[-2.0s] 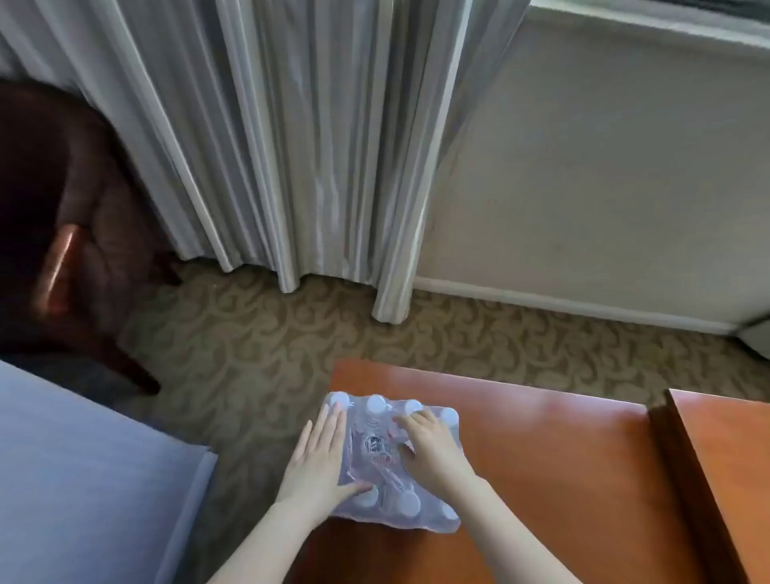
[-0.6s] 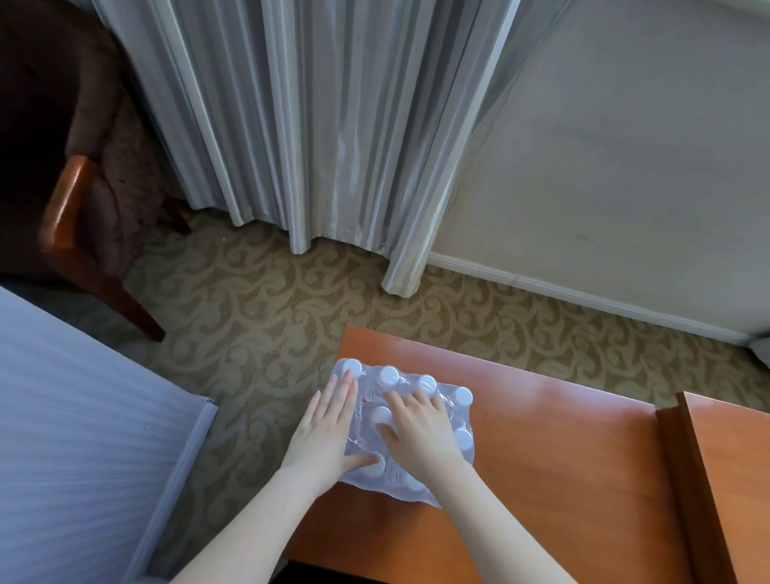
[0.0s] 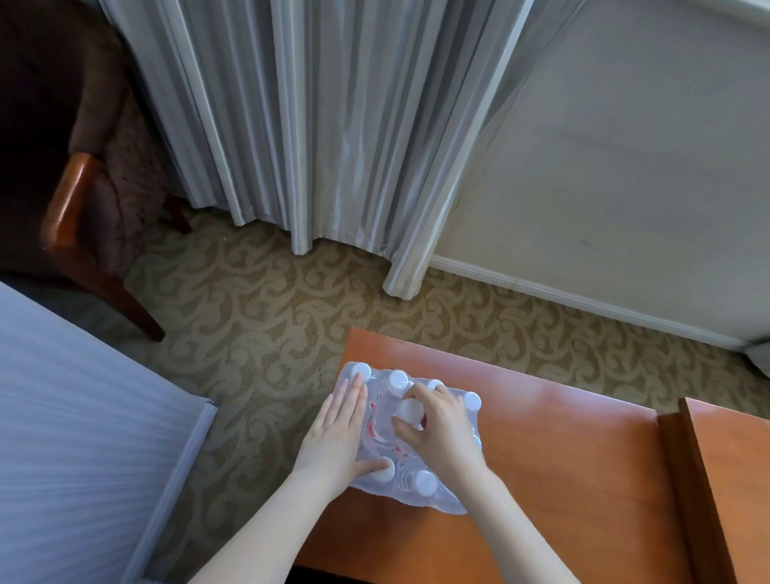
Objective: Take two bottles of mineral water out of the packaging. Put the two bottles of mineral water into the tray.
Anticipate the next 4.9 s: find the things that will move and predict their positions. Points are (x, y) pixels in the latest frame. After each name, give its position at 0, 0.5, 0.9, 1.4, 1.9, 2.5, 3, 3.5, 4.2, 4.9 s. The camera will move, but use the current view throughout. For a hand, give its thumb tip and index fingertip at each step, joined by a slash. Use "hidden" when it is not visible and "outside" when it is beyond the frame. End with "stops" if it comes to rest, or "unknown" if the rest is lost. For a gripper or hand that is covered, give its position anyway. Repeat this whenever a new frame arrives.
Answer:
clear water bottle with white cap: (407, 421) (449, 405) (422, 410) (380, 394) (381, 391) (410, 376) (581, 405) outside hidden outside
clear water bottle with white cap: hidden hidden (452, 446) (424, 434) (425, 433) (526, 403) outside hidden hidden hidden
left hand: (392, 455)/(361, 379) (470, 444)/(450, 338) (464, 379)/(453, 375) (414, 362)/(407, 357) (416, 358)/(409, 353) (457, 325)/(441, 328) (684, 344)/(629, 348) unknown
right hand: (399, 413)/(408, 404) (450, 386)/(472, 390) (448, 363)/(478, 348) (420, 445)/(436, 428) (411, 437)/(430, 433) (540, 325)/(529, 326) outside unknown

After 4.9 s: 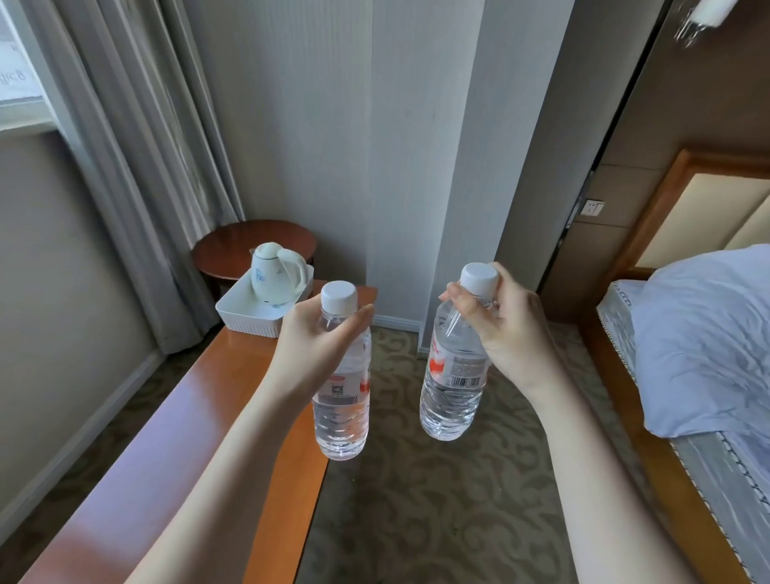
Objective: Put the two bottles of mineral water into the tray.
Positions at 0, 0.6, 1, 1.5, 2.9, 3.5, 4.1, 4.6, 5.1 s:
clear water bottle with white cap: (342, 376) (390, 252) (358, 229) (333, 232) hidden hidden (300, 258) (256, 264) (237, 277)
clear water bottle with white cap: (457, 356) (448, 234) (395, 212) (355, 211) hidden hidden (310, 243) (259, 248) (244, 266)
left hand: (371, 305)/(361, 320) (400, 216)/(393, 228) (363, 204)/(361, 212) (336, 218)/(333, 223) unknown
right hand: (451, 282)/(463, 293) (434, 202)/(437, 207) (384, 187)/(385, 196) (344, 199)/(341, 204) unknown

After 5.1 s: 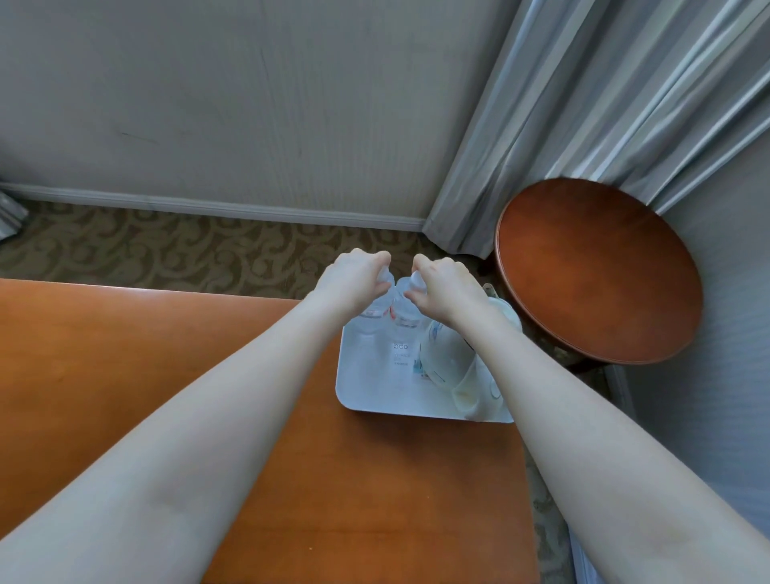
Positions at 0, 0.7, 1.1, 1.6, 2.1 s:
left hand: (386, 276)/(381, 266) (387, 283)/(372, 260) (363, 278)/(375, 264) (388, 269)/(368, 268) (390, 272)/(370, 272)
right hand: (407, 288)/(419, 273) (404, 290)/(415, 262) (407, 281)/(409, 271) (405, 268)/(422, 268) (404, 270)/(421, 271)

